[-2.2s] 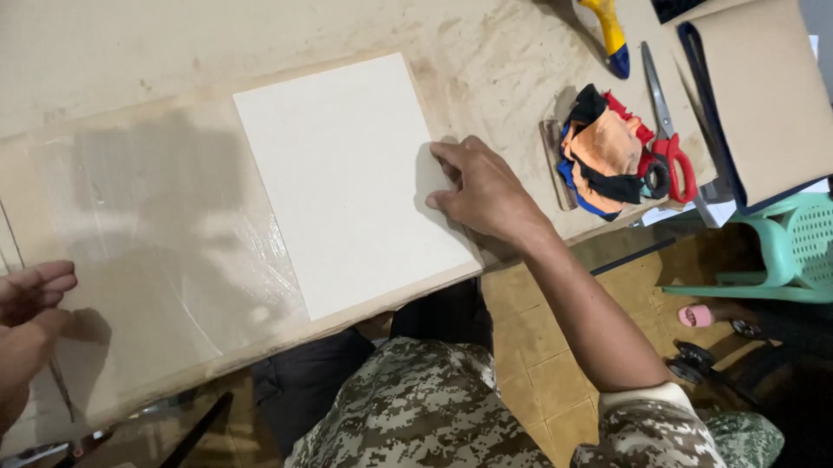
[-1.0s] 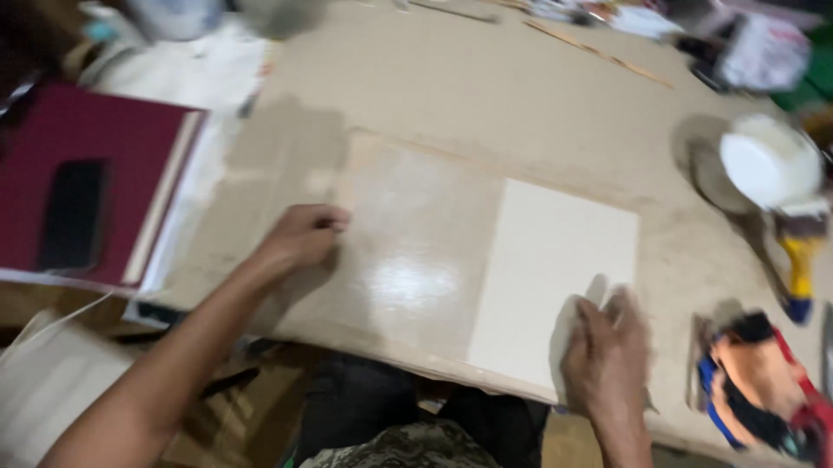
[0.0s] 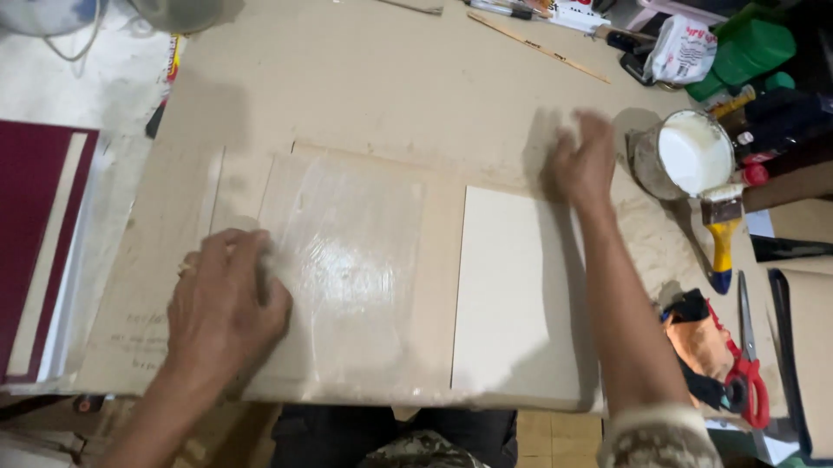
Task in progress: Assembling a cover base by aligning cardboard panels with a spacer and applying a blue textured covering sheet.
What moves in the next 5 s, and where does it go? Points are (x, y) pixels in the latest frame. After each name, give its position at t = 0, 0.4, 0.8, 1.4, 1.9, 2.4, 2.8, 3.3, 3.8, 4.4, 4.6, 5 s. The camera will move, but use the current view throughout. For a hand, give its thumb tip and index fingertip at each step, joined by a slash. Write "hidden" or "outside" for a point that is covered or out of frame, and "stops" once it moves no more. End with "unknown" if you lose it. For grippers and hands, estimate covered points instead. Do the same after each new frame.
thin wooden spacer stick: (539, 48) (539, 48) (516, 106) (443, 277) (455, 271) (455, 280) stops
narrow cardboard spine strip: (208, 221) (208, 221) (208, 221) (208, 221) (208, 221) (208, 221) (269, 237) (359, 261) (447, 266) stops
left hand: (276, 292)/(271, 245) (400, 313)/(398, 294) (474, 370)/(468, 297) (449, 345)/(447, 293) (458, 359)/(463, 292) (417, 365)/(422, 259) (198, 249)/(180, 230) (344, 289)/(353, 285) (435, 286)/(442, 277) (441, 286)/(448, 279) stops
right hand: (569, 138)/(575, 116) (592, 89)/(592, 74) (562, 158)/(557, 156) (464, 359)/(462, 344) (461, 344)/(475, 298) (442, 338)/(450, 299) (442, 336)/(452, 300) (449, 358)/(452, 305) (455, 359)/(456, 318) (455, 358)/(456, 318) (455, 358)/(455, 318) (447, 365)/(455, 316)

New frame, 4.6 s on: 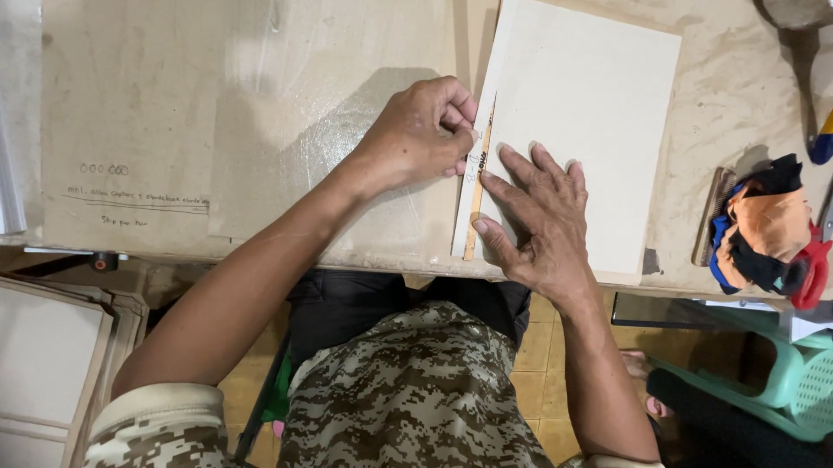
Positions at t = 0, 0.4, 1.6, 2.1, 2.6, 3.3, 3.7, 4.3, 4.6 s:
narrow cardboard spine strip: (483, 117) (482, 115) (478, 121) (485, 109) (481, 122) (469, 157) stops
left hand: (467, 138)/(476, 126) (470, 136)/(475, 124) (456, 191)/(477, 127) (479, 99)/(492, 47) (493, 53)/(506, 7) (506, 26)/outside (444, 269)/(470, 156) (464, 213)/(476, 124) (467, 223)/(486, 117)
right hand: (479, 224)/(482, 178) (469, 232)/(482, 176) (455, 248)/(479, 173) (456, 242)/(463, 178) (464, 236)/(464, 183) (464, 283)/(452, 260) (518, 48)/(507, 68) outside outside

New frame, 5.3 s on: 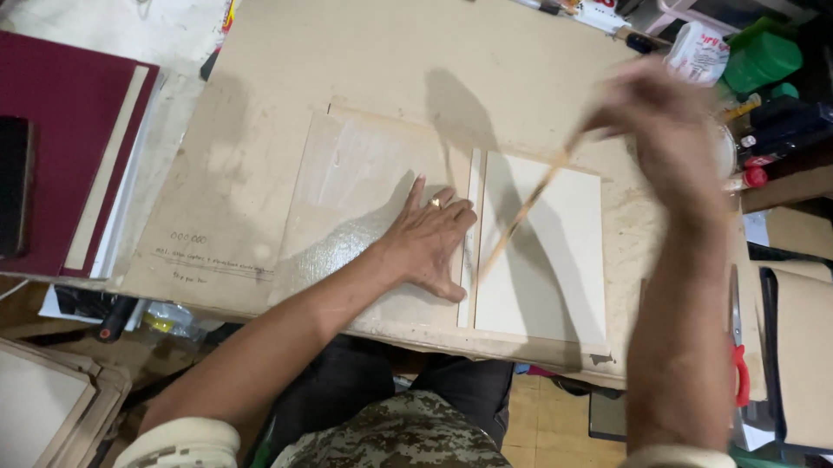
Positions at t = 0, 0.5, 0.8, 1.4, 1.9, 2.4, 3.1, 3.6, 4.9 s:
thin wooden spacer stick: (534, 198) (450, 232) (456, 233) (463, 231) stops
white cardboard panel with glossy glued back: (362, 214) (362, 214) (362, 214) (362, 214) (361, 221) (371, 173) (379, 214) (388, 215) (387, 211)
left hand: (461, 303)/(474, 218) (451, 278)/(453, 230) (454, 293)/(453, 240) (468, 290)/(465, 238) (298, 169)/(292, 155) (247, 129)/(250, 178) (309, 217)/(306, 181) (341, 227)/(311, 190) (337, 224)/(310, 187)
right hand: (590, 107)/(608, 97) (449, 337)/(455, 332) (490, 320)/(488, 304) (498, 307)/(501, 293) (465, 269)/(462, 234) (471, 202)/(473, 203) (453, 304)/(455, 281) stops

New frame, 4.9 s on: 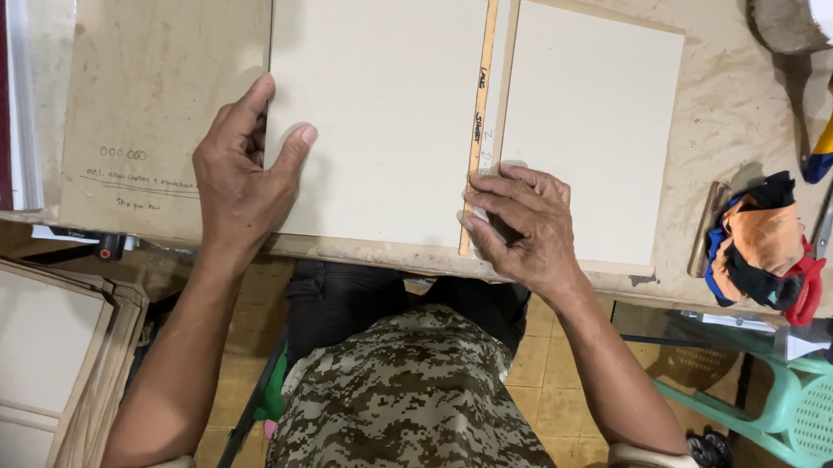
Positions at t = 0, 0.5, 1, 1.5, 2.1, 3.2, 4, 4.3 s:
left hand: (308, 129)/(265, 76) (315, 131)/(271, 75) (288, 136)/(274, 87) (288, 134)/(278, 75) (300, 131)/(284, 75) (279, 234)/(292, 83) (350, 145)/(324, 87) (481, 151)/(496, 70)
right hand: (461, 220)/(468, 197) (465, 220)/(472, 197) (465, 227)/(469, 204) (464, 232)/(464, 206) (462, 176)/(462, 139) (346, 185)/(335, 129) (402, 171)/(386, 157) (532, 22)/(523, 39)

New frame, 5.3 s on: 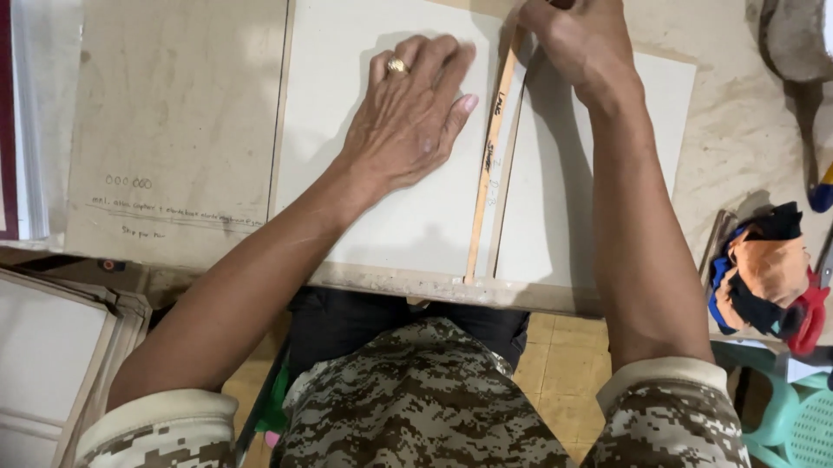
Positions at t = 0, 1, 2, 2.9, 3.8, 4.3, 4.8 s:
thin wooden spacer stick: (492, 143) outside stops
left hand: (469, 104)/(466, 52) (477, 74)/(495, 42) (489, 69)/(516, 37) (475, 170)/(477, 112) (483, 79)/(501, 30) (488, 74)/(500, 24) (446, 292)/(431, 217)
right hand: (527, 24)/(524, 16) (525, 97)/(523, 76) (514, 114)/(502, 84) (479, 301)/(480, 276) (458, 273)/(458, 253) (458, 306)/(455, 276) (596, 290)/(630, 258)

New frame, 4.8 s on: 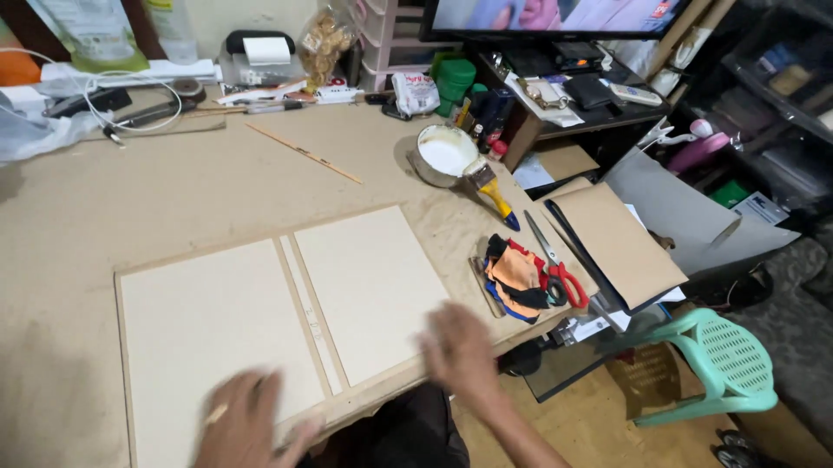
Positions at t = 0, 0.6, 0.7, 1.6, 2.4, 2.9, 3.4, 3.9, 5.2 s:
narrow cardboard spine strip: (308, 309) (302, 352) (286, 361) hidden hidden hidden hidden hidden hidden
white cardboard panel: (374, 289) (376, 327) (374, 330) hidden hidden hidden hidden hidden hidden
white cardboard panel with glossy glued back: (215, 358) (200, 397) (168, 408) hidden hidden hidden hidden hidden hidden
blue covering sheet with tan backing: (301, 313) (293, 356) (275, 365) (240, 333) (247, 323) stops
multicolored cloth rag: (515, 277) (515, 277) (515, 277) (515, 277) (460, 293) (423, 384) (346, 312) (386, 290) (301, 315)
left hand: (316, 416)/(278, 368) (114, 433)/(114, 408) (68, 416)/(73, 393) (102, 309)/(114, 307) (355, 378)/(350, 340) (398, 418)/(389, 413) (208, 390)/(195, 368) (154, 379)/(136, 354) (163, 392)/(130, 377)
right hand: (415, 344)/(425, 312) (475, 376)/(467, 355) (495, 355)/(474, 340) (448, 243)/(464, 209) (513, 277)/(478, 247) (425, 386)/(418, 366) (362, 340)/(340, 310) (384, 296)/(386, 288) (304, 325)/(293, 344)

